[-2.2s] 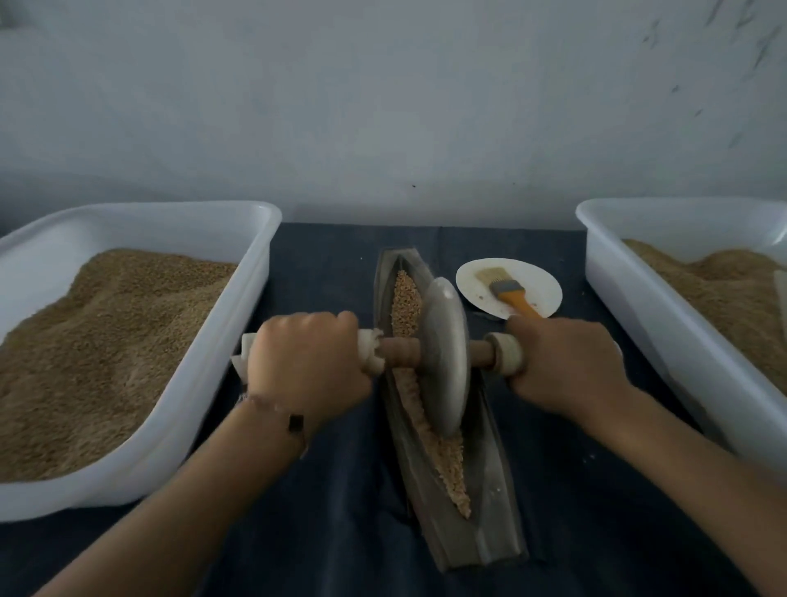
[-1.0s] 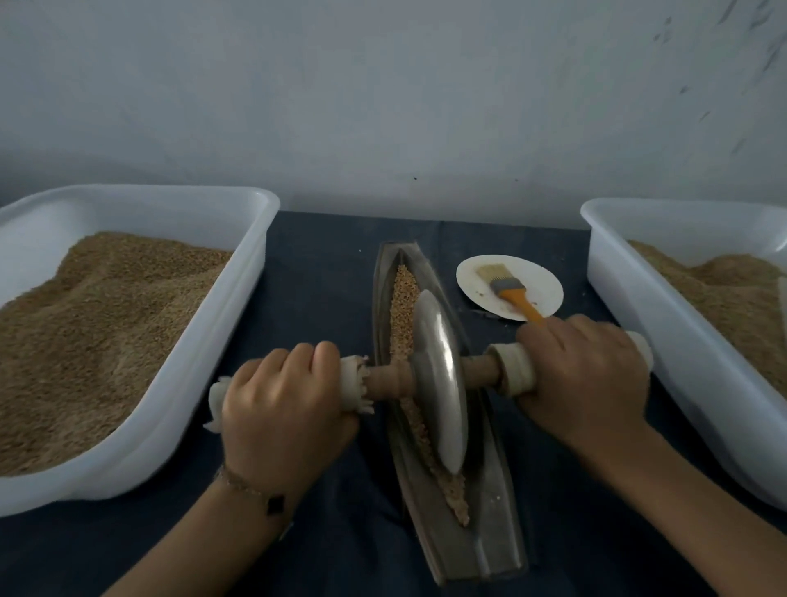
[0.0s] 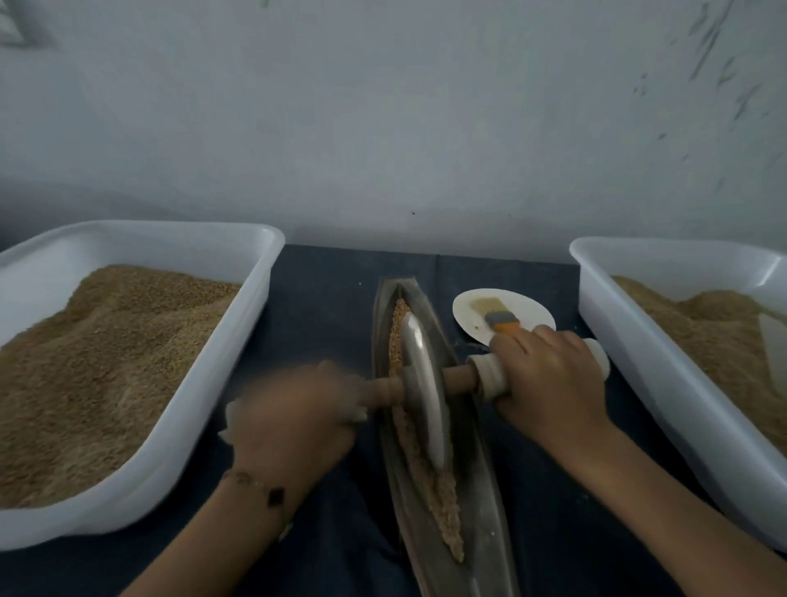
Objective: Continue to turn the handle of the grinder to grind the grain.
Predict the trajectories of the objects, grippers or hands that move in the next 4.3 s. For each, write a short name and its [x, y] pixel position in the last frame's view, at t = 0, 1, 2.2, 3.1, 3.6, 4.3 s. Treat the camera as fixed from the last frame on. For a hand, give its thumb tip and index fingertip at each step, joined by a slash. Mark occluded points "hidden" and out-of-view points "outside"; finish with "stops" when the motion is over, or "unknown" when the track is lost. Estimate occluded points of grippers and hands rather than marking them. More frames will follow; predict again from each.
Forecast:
metal grinding wheel with wooden handles: [424, 386] [435, 391] [427, 386] [436, 404] [415, 334] [420, 335]
left hand: [337, 408]/[327, 411] [342, 427]/[338, 408] [350, 422]/[338, 404] [337, 431]/[340, 418] [358, 339]/[342, 350] [363, 334]/[345, 344]
right hand: [505, 385]/[505, 370] [509, 414]/[513, 386] [503, 391]/[497, 366] [520, 426]/[513, 396] [478, 331]/[483, 324] [479, 326]/[480, 328]

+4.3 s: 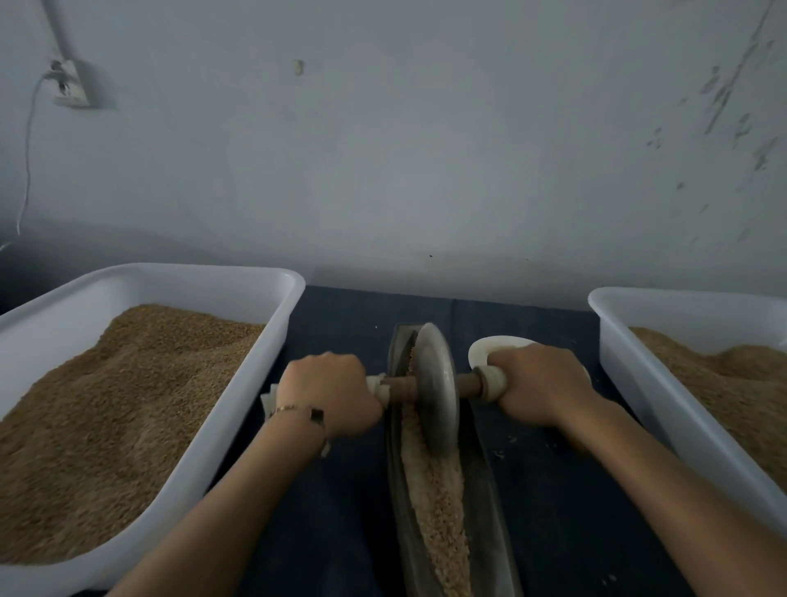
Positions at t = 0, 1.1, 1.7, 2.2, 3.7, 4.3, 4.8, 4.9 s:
metal grinding wheel with wooden handles: [435, 388] [424, 399] [442, 408] [444, 394] [427, 356] [452, 435] [432, 392] [432, 377]
left hand: [377, 386]/[359, 396] [363, 403]/[349, 413] [377, 404]/[360, 406] [384, 388]/[360, 388] [380, 350]/[363, 358] [372, 476]/[379, 432] [380, 392]/[362, 398] [381, 376]/[364, 384]
right hand: [496, 380]/[496, 383] [495, 393]/[498, 384] [507, 423]/[512, 406] [506, 411]/[511, 406] [479, 356]/[497, 354] [523, 469]/[523, 413] [500, 393]/[502, 388] [492, 386]/[495, 384]

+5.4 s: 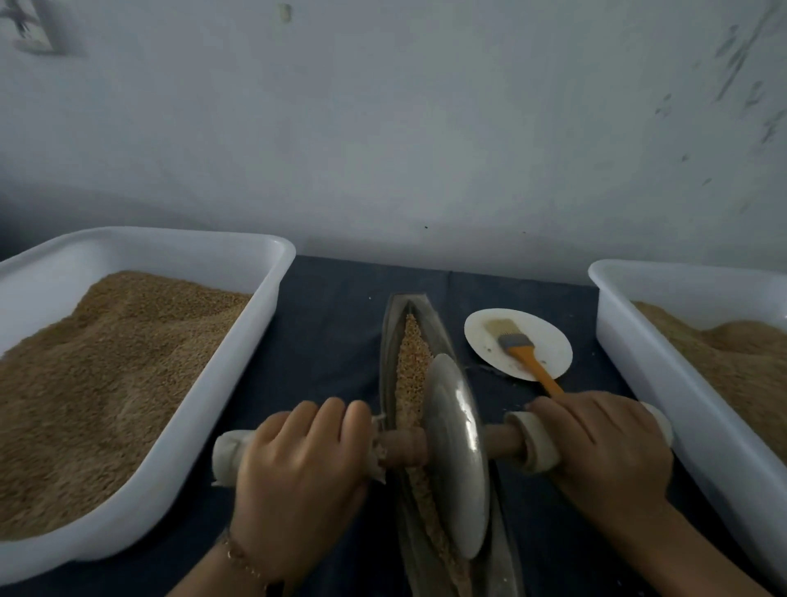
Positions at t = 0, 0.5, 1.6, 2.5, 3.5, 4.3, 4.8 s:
metal grinding wheel with wooden handles: [455, 449] [425, 353] [435, 390] [427, 379] [434, 361] [419, 362] [451, 417]
left hand: [350, 434]/[344, 454] [363, 382]/[354, 379] [375, 377]/[355, 389] [367, 375]/[350, 385] [371, 364]/[352, 375] [364, 367]/[349, 378] [380, 407]/[358, 413]
right hand: [530, 420]/[533, 403] [494, 358]/[492, 355] [503, 391]/[508, 374] [500, 376]/[505, 368] [493, 365]/[501, 368] [493, 354]/[502, 357] [515, 419]/[521, 405]

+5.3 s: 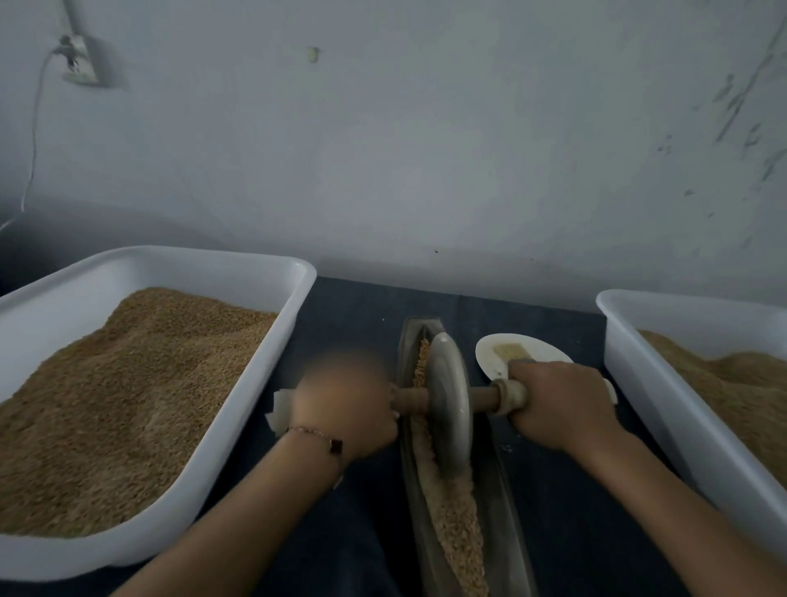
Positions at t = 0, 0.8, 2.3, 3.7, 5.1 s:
metal grinding wheel with wooden handles: [449, 401] [446, 436] [438, 378] [473, 470] [465, 468]
left hand: [393, 392]/[374, 401] [370, 468]/[364, 454] [383, 371]/[368, 376] [376, 470]/[368, 456] [381, 481]/[370, 460]
right hand: [512, 398]/[519, 394] [530, 438]/[540, 429] [507, 379]/[518, 375] [560, 502]/[560, 475] [547, 486]/[554, 467]

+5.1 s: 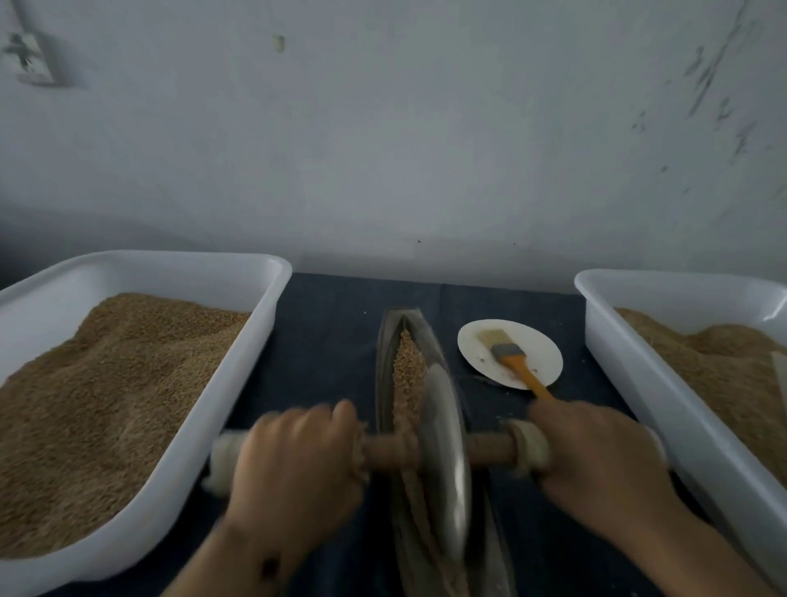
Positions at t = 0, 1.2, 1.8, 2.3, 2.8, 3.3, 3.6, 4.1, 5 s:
metal grinding wheel with wooden handles: [444, 455] [430, 379] [451, 468] [432, 375] [424, 411] [438, 426] [433, 415] [445, 404] [430, 402]
left hand: [361, 474]/[346, 454] [357, 387]/[344, 393] [332, 442]/[321, 476] [365, 368]/[347, 377] [344, 426]/[333, 430] [357, 409]/[341, 429] [353, 417]/[341, 419] [368, 400]/[356, 403] [365, 397]/[351, 405]
right hand: [527, 467]/[531, 448] [504, 390]/[499, 385] [552, 430]/[549, 425] [502, 381]/[493, 363] [514, 408]/[512, 397] [526, 416]/[526, 401] [514, 408]/[513, 396] [510, 409]/[515, 401] [513, 406]/[511, 395]

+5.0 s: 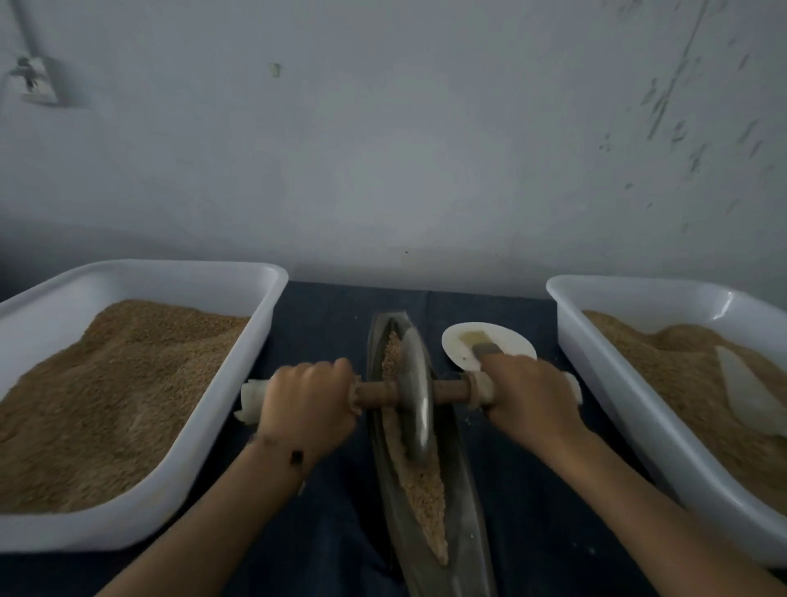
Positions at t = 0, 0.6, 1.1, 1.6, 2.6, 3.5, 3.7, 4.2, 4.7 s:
metal grinding wheel with wooden handles: [416, 393] [412, 365] [425, 430] [416, 374] [408, 378] [407, 355] [407, 382] [418, 405] [404, 367]
left hand: [357, 389]/[344, 394] [353, 359]/[339, 366] [336, 433]/[327, 445] [353, 364]/[339, 368] [344, 381]/[331, 388] [349, 353]/[337, 357] [348, 380]/[336, 382] [345, 408]/[334, 406] [343, 369]/[333, 366]
right hand: [490, 396]/[488, 386] [473, 366]/[470, 368] [513, 412]/[512, 408] [486, 376]/[480, 366] [487, 374]/[478, 367] [477, 354]/[475, 360] [492, 376]/[489, 370] [511, 409]/[508, 401] [494, 377]/[491, 369]

